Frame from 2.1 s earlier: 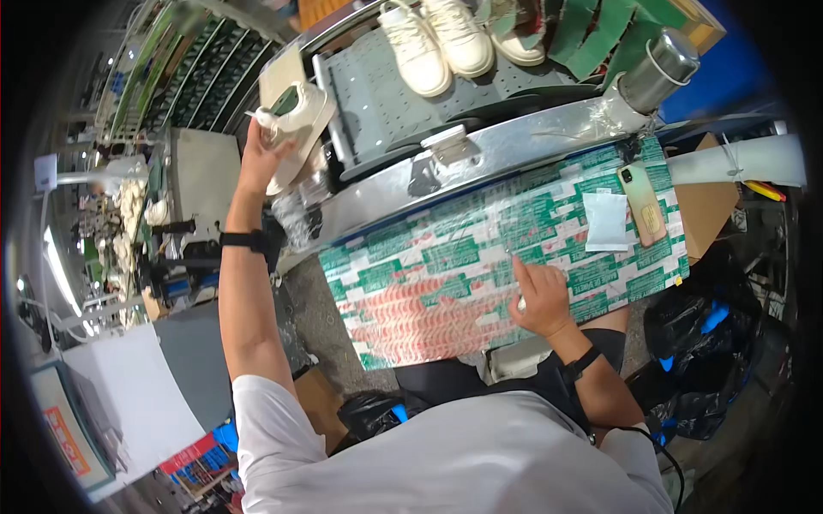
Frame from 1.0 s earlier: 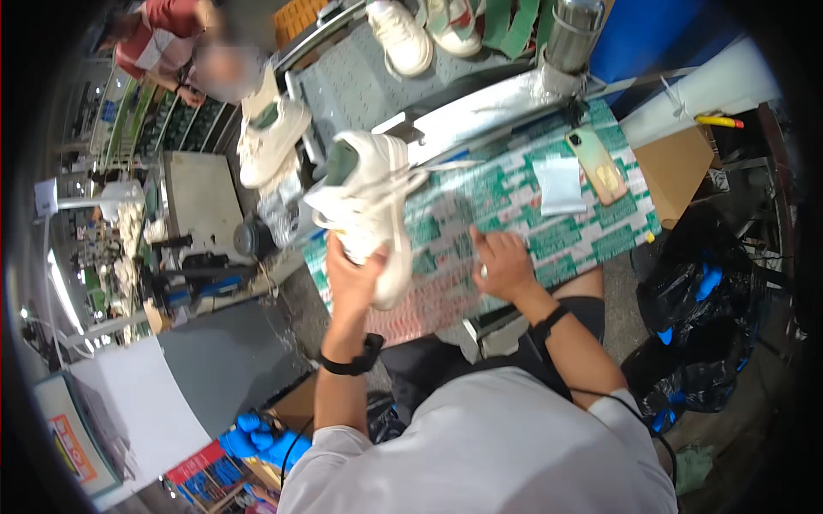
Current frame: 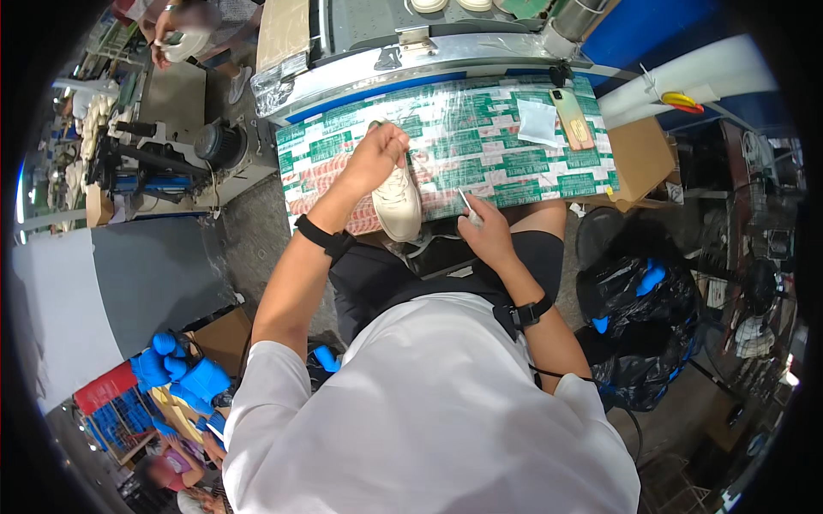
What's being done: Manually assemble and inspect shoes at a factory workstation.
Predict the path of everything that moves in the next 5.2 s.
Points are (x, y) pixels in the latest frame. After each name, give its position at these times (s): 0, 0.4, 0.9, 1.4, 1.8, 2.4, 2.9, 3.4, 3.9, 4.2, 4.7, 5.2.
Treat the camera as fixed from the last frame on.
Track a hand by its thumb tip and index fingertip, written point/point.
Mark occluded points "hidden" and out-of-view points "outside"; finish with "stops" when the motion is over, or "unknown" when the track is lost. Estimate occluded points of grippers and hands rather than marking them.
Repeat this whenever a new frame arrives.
white lace-up sneaker: (396, 190) (394, 183) (395, 186) (392, 187) (392, 179) (394, 174) (393, 177) (395, 185) (397, 176) (396, 172) (395, 173) (400, 188)
white-handled lace hook tool: (471, 212) (436, 203) (435, 216) (435, 217) (408, 216) (391, 222) (406, 223) (435, 259) (389, 238) (396, 226) (387, 224) (435, 207)
left hand: (405, 139)/(406, 147) (294, 132)/(292, 133) (395, 154)/(392, 127) (389, 157)/(391, 125) (395, 157)/(395, 127) (395, 156)/(395, 128) (392, 158)/(395, 129) (394, 156)/(397, 126) (400, 157)/(398, 126) (398, 155)/(396, 126) (398, 157)/(395, 129) (408, 163)/(398, 127)
right hand: (461, 221)/(468, 194) (423, 206)/(426, 169) (434, 219)/(429, 179) (425, 218)/(422, 177) (403, 221)/(397, 179) (382, 231)/(376, 195) (405, 224)/(394, 183) (434, 254)/(413, 212) (383, 242)/(371, 205) (394, 226)/(382, 186) (384, 228)/(379, 190) (427, 214)/(422, 176)

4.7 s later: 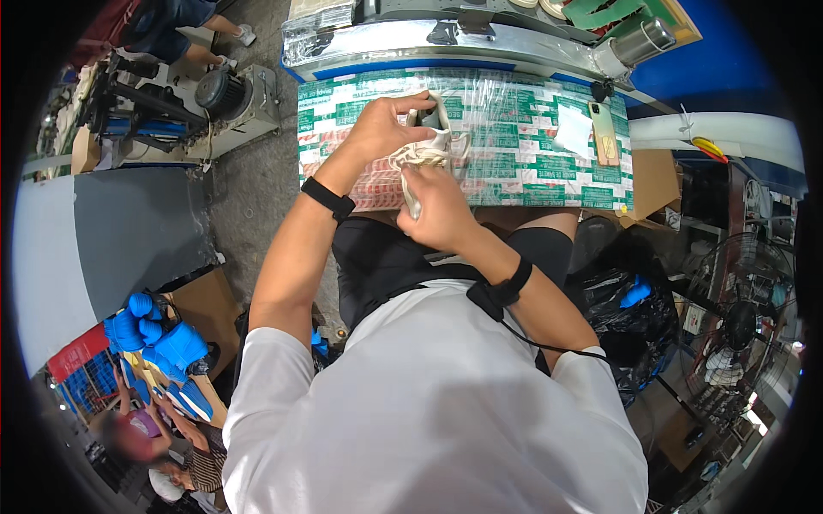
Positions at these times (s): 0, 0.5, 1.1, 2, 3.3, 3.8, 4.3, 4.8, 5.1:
white lace-up sneaker: (426, 152) (428, 168) (423, 166) (419, 161) outside hidden hidden hidden hidden
white lace-up sneaker: outside outside outside outside outside (426, 94) (415, 127) (444, 150) (428, 149)
white-handled lace hook tool: (413, 204) (466, 195) (466, 195) (496, 177) hidden hidden hidden (475, 184) (451, 196)
left hand: (433, 136)/(432, 105) (443, 144)/(437, 104) (438, 138)/(432, 105) (445, 168)/(393, 123) outside (381, 98)/(359, 82) (361, 121)/(354, 126) (361, 73)/(349, 57) (406, 132)/(402, 107)
right hand: (409, 209)/(408, 167) (457, 200)/(457, 160) (453, 200)/(456, 163) (490, 187)/(485, 154) (454, 179)/(470, 142) (451, 164)/(468, 127) (457, 174)/(471, 147) (466, 200)/(464, 184) (439, 194)/(448, 150)

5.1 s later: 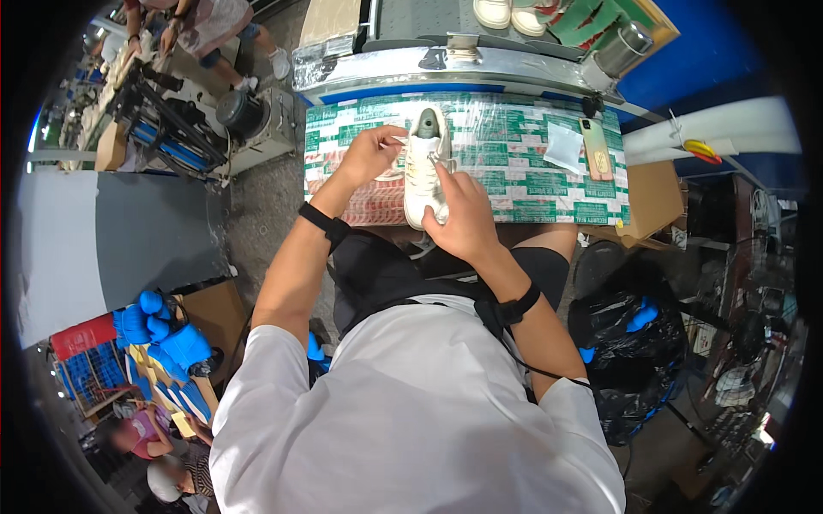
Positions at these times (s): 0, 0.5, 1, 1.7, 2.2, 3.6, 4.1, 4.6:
white lace-up sneaker: (426, 167) (433, 159) (436, 156) (431, 173) (433, 177) (438, 168) (432, 173) (355, 55)
white-handled lace hook tool: (441, 209) (421, 198) (408, 199) (466, 238) (462, 246) (426, 215) (469, 219) (485, 208)
left hand: (407, 152)/(405, 129) (442, 147)/(436, 115) (438, 147)/(435, 114) (448, 149)/(442, 108) (443, 151)/(442, 112) (445, 153)/(431, 139) (447, 159)/(415, 120) (354, 64)/(345, 33)
right hand: (430, 207)/(439, 166) (405, 206)/(415, 163) (394, 206)/(402, 168) (461, 235)/(467, 191) (454, 247)/(461, 198) (422, 213)/(430, 172) (459, 219)/(467, 175) (484, 206)/(494, 169)

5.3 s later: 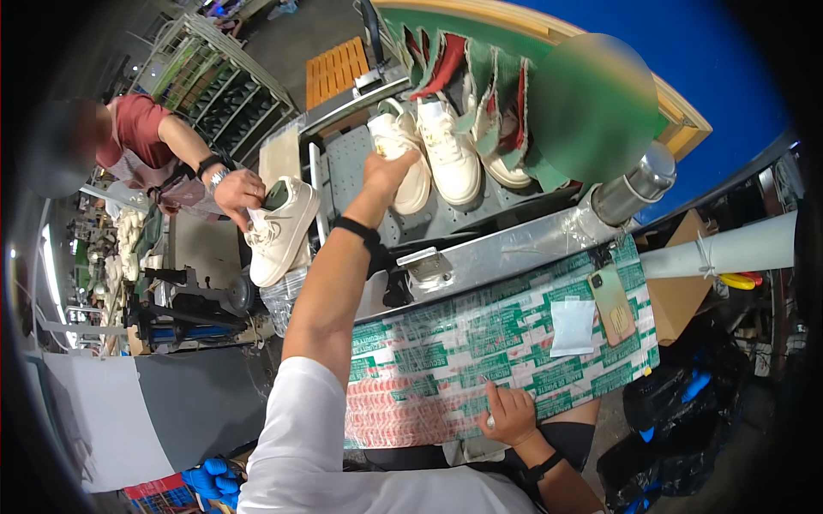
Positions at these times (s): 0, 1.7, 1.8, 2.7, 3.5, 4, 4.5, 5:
white lace-up sneaker: (400, 154) (405, 434) (405, 434) (414, 438) (416, 440) (416, 445) stops
white-handled lace hook tool: (490, 419) (435, 442) (434, 443) (439, 475) (444, 469) (455, 447) (445, 477) (450, 476)
left hand: (411, 149)/(401, 151) (425, 385)/(419, 348) (424, 383)/(419, 348) (428, 382)/(419, 345) (428, 377)/(414, 345) (419, 384)/(409, 346) (410, 389)/(402, 352) (415, 390)/(412, 359)
right hand: (490, 410)/(490, 384) (435, 434)/(421, 408) (434, 436)/(420, 410) (434, 474)/(421, 446) (445, 464)/(438, 440) (451, 446)/(448, 417) (441, 471)/(432, 444) (450, 470)/(445, 444)

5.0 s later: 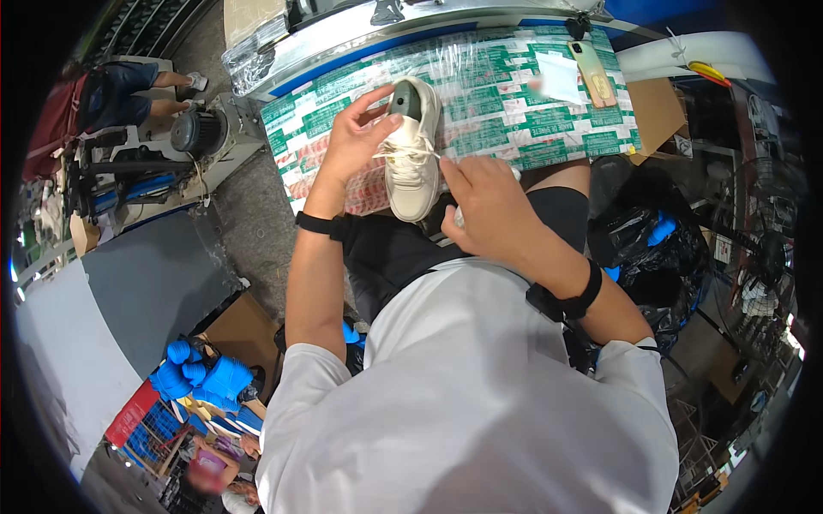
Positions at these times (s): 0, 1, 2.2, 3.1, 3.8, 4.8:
white lace-up sneaker: (411, 152) (397, 157) (388, 158) (391, 141) (244, 4) outside
white lace-up sneaker: outside outside outside outside outside (399, 127)
white-handled lace hook tool: (458, 215) (455, 191) (426, 206) (483, 152) (477, 162) (476, 153)
left hand: (402, 119)/(397, 91) (378, 144)/(368, 152) (393, 134)/(383, 123) (424, 155)/(363, 115) outside (410, 141)/(364, 123)
right hand: (456, 209)/(449, 163) (452, 191)/(449, 158) (421, 204)/(405, 158) (473, 154)/(478, 115) (477, 160)/(478, 118) (472, 149)/(472, 108)

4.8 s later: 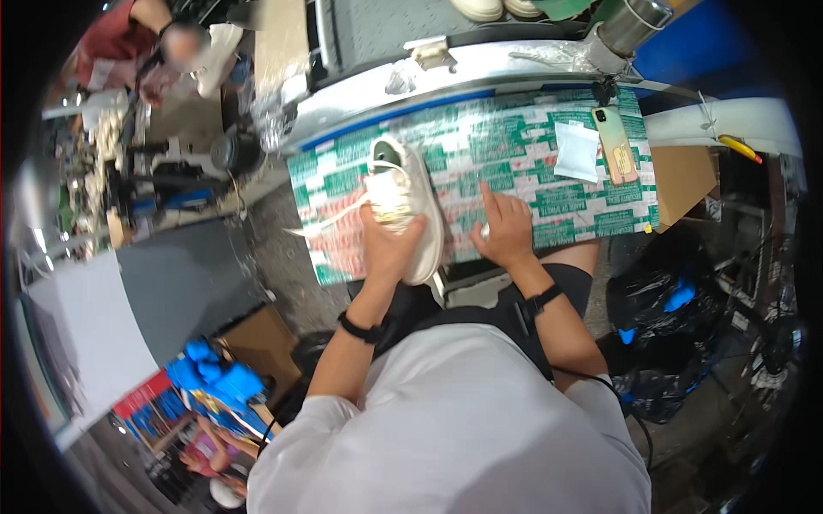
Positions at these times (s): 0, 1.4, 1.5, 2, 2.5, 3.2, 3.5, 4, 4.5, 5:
white lace-up sneaker: (404, 209) (420, 213) stops
white-handled lace hook tool: (485, 229) (399, 300) (428, 276) (447, 247) (454, 262) (475, 286) (451, 253) (438, 296) (420, 288) (489, 206)
left hand: (419, 216)/(378, 192) (412, 192)/(394, 155) (413, 200)/(394, 158) (416, 193)/(393, 152) (409, 189)/(389, 149) (406, 186)/(388, 147) (411, 187)/(392, 149) (413, 189)/(393, 151) (416, 192)/(394, 151) (434, 203)/(388, 165)
right hand: (482, 223)/(484, 183) (395, 298)/(380, 268) (415, 283)/(405, 247) (433, 252)/(432, 210) (457, 258)/(443, 217) (463, 286)/(460, 245) (442, 260)/(437, 216) (437, 285)/(423, 245) (417, 287)/(407, 243) (476, 211)/(491, 175)

